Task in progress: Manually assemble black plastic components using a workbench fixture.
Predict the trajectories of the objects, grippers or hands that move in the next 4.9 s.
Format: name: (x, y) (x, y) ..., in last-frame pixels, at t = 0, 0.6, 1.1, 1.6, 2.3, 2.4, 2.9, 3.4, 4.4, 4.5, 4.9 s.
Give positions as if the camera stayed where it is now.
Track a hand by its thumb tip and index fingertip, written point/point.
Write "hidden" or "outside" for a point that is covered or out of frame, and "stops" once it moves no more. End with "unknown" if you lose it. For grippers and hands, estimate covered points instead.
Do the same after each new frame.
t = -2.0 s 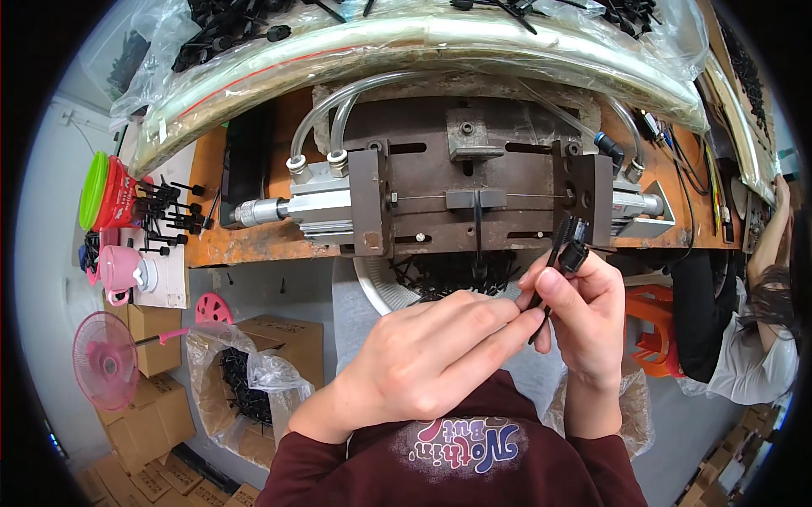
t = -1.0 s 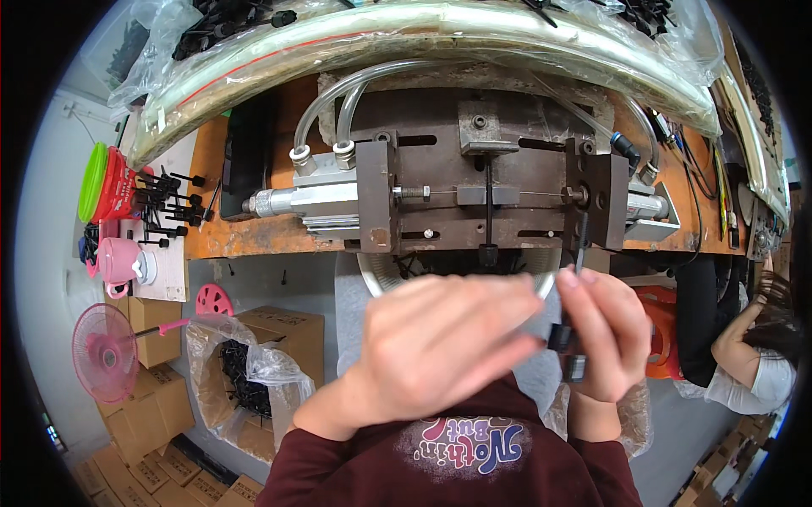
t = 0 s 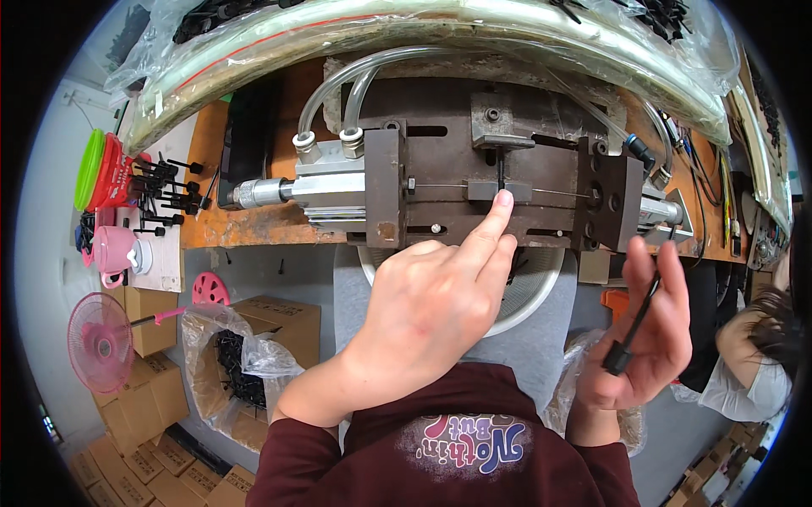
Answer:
bunch of black plastic stems: (634, 327) (502, 187) (500, 175) hidden hidden hidden hidden hidden hidden hidden hidden
bunch of black plastic stems: hidden hidden hidden hidden hidden hidden hidden outside (606, 255) (597, 270) (594, 292)
black plastic stem with cap: hidden hidden hidden hidden hidden hidden hidden hidden (554, 209) (549, 231) (549, 257)
left hand: (487, 272)/(497, 246) (470, 361)/(477, 326) outside/(617, 451) outside unknown
right hand: (590, 412)/(660, 283) (500, 279)/(514, 263) (490, 269)/(504, 247) (613, 470)/(623, 449) (434, 456)/(379, 463) (466, 430)/(413, 442) (602, 4)/outside outside (556, 263)/(577, 228) (550, 295)/(568, 261) (549, 335)/(557, 289)

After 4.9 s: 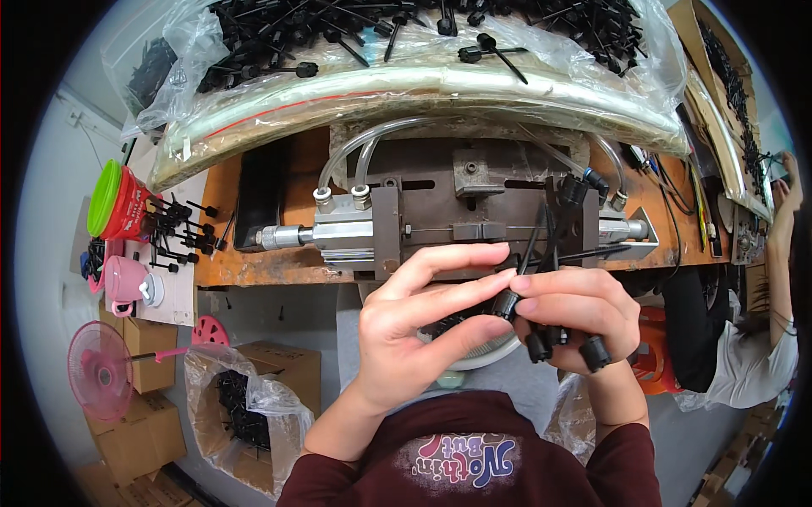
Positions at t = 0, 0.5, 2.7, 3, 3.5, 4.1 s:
bunch of black plastic stems: (556, 298) (584, 286) hidden hidden hidden hidden
left hand: (502, 332)/(511, 277) (488, 340)/(496, 290) (477, 299)/(480, 275) (480, 300)/(484, 274) (476, 292)/(480, 273) (460, 365)/(466, 332)
right hand: (525, 337)/(525, 298) (536, 311)/(581, 292) (547, 325)/(552, 313) (515, 333)/(514, 321) (501, 327)/(498, 321) (509, 340)/(506, 335)

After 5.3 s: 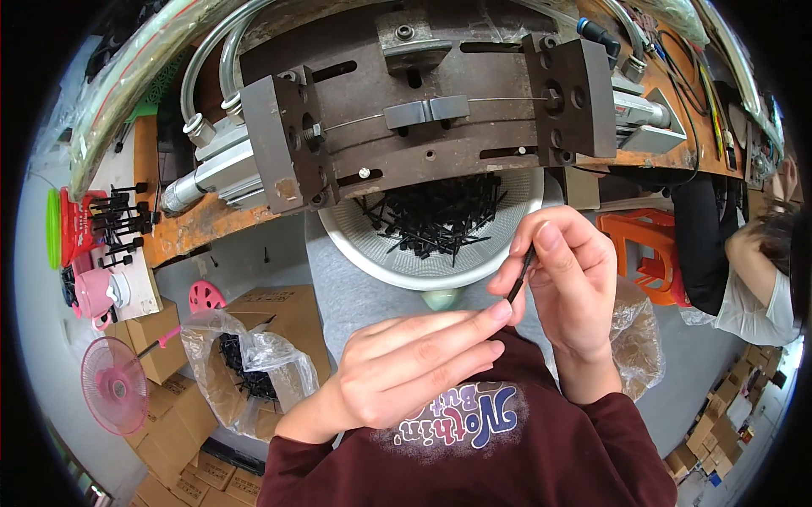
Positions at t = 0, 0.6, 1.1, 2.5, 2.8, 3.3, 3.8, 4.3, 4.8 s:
black plastic stem with cap: (519, 281) (509, 280) (504, 283) (430, 100) (436, 100) (445, 147) hidden hidden hidden
bunch of black plastic stems: hidden hidden hidden hidden hidden outside hidden outside (515, 253)
left hand: (476, 363)/(489, 341) (473, 360)/(480, 339) (470, 361)/(475, 338) (449, 204)/(446, 173) (446, 206)/(442, 179) (464, 272)/(455, 245) (477, 320)/(478, 273) (410, 245)/(332, 108) (451, 275)/(445, 219)
right hand: (549, 227)/(511, 238) (541, 230)/(506, 237) (528, 250)/(496, 245) (546, 224)/(550, 204) outside unknown

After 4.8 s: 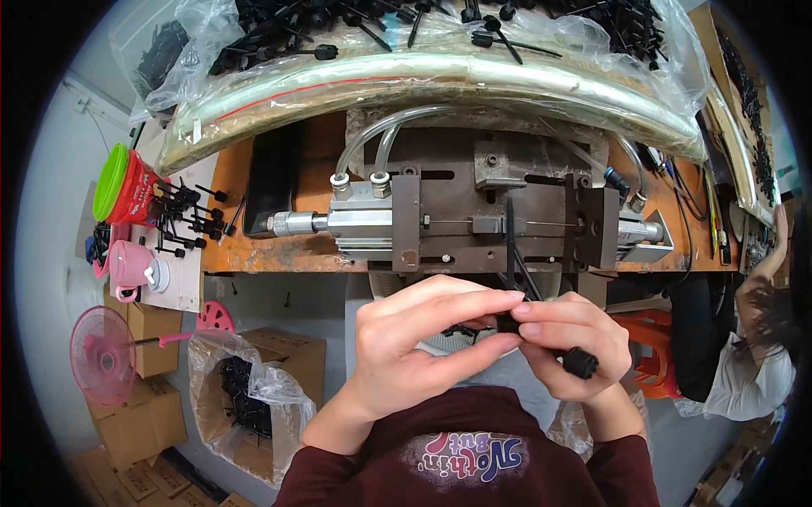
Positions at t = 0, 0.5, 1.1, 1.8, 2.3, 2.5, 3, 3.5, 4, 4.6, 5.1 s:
bunch of black plastic stems: (546, 323) (609, 315) (626, 311) (613, 288) (612, 288) (561, 308) (599, 316) (600, 326) (600, 312) (590, 325) hidden
black plastic stem with cap: (510, 273) (499, 224) (500, 211) hidden hidden hidden hidden hidden hidden hidden hidden
black plastic stem with cap: hidden hidden hidden (500, 222) (501, 216) (498, 243) hidden hidden hidden hidden hidden
bent black plastic stem with cap: hidden hidden hidden hidden hidden hidden hidden hidden (503, 238) (500, 218) (480, 275)
left hand: (502, 334)/(512, 297) (490, 307)/(503, 278) (494, 294)/(502, 269) (497, 302)/(505, 274) (510, 299)/(514, 268) (538, 332)/(549, 305) (498, 305)/(503, 279) (522, 324)/(521, 284) (504, 315)/(508, 289) (499, 292)/(499, 270) (484, 338)/(475, 306)
right hand: (519, 339)/(523, 323) (573, 316)/(593, 304) (592, 310)/(609, 301) (585, 293)/(606, 271) (595, 303)/(614, 265) (542, 313)/(558, 277) (581, 314)/(620, 310) (577, 318)/(604, 294) (576, 319)/(616, 274) (537, 373)/(590, 326) (503, 297)/(509, 281)

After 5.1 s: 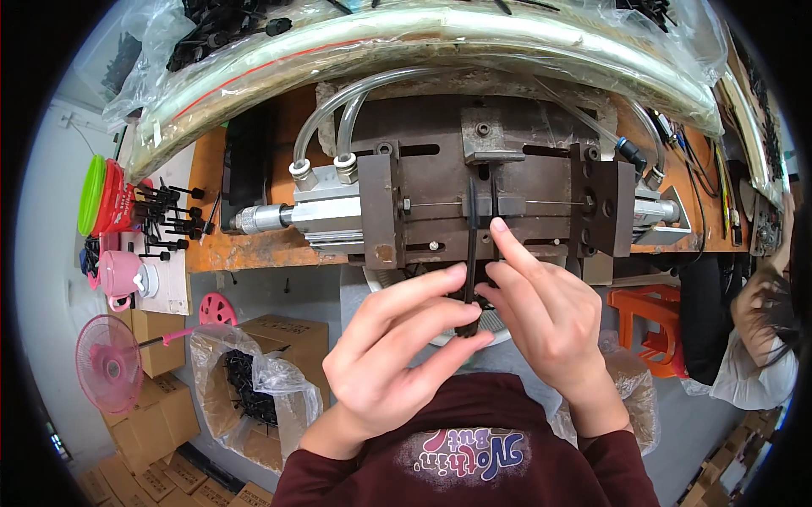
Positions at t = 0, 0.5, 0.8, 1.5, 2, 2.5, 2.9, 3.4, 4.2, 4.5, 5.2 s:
bent black plastic stem with cap: (471, 269) (479, 299) (477, 329) hidden hidden hidden hidden hidden hidden hidden hidden
black plastic stem with cap: hidden hidden hidden hidden hidden hidden (459, 224) (491, 203) (489, 192) hidden hidden
black plastic stem with cap: hidden hidden hidden hidden hidden outside (497, 257) (625, 302) (536, 267) (497, 202) hidden
left hand: (478, 339)/(465, 307) (460, 378)/(455, 340) (465, 389)/(458, 363) unknown
right hand: (500, 288)/(506, 271) (498, 279)/(501, 264) (499, 284)/(477, 280) (555, 303)/(543, 173) (603, 83)/(595, 64) outside (514, 210)/(494, 156) (576, 308)/(618, 240) (532, 325)/(540, 305) (509, 295)/(513, 274) (481, 206)/(487, 174)

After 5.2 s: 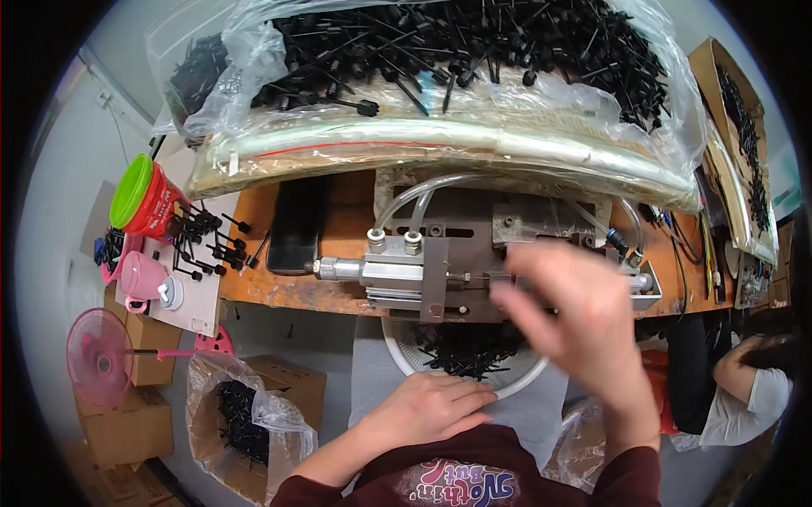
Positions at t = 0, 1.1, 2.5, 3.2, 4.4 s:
left hand: (486, 418)/(490, 398) (453, 413)/(455, 402) (468, 422)/(467, 412) (480, 423)/(477, 414) (484, 431)/(483, 414)
right hand: (510, 280)/(518, 258) (392, 34)/outside (548, 69)/(493, 4) (526, 54)/(480, 26) (585, 32)/(587, 29)

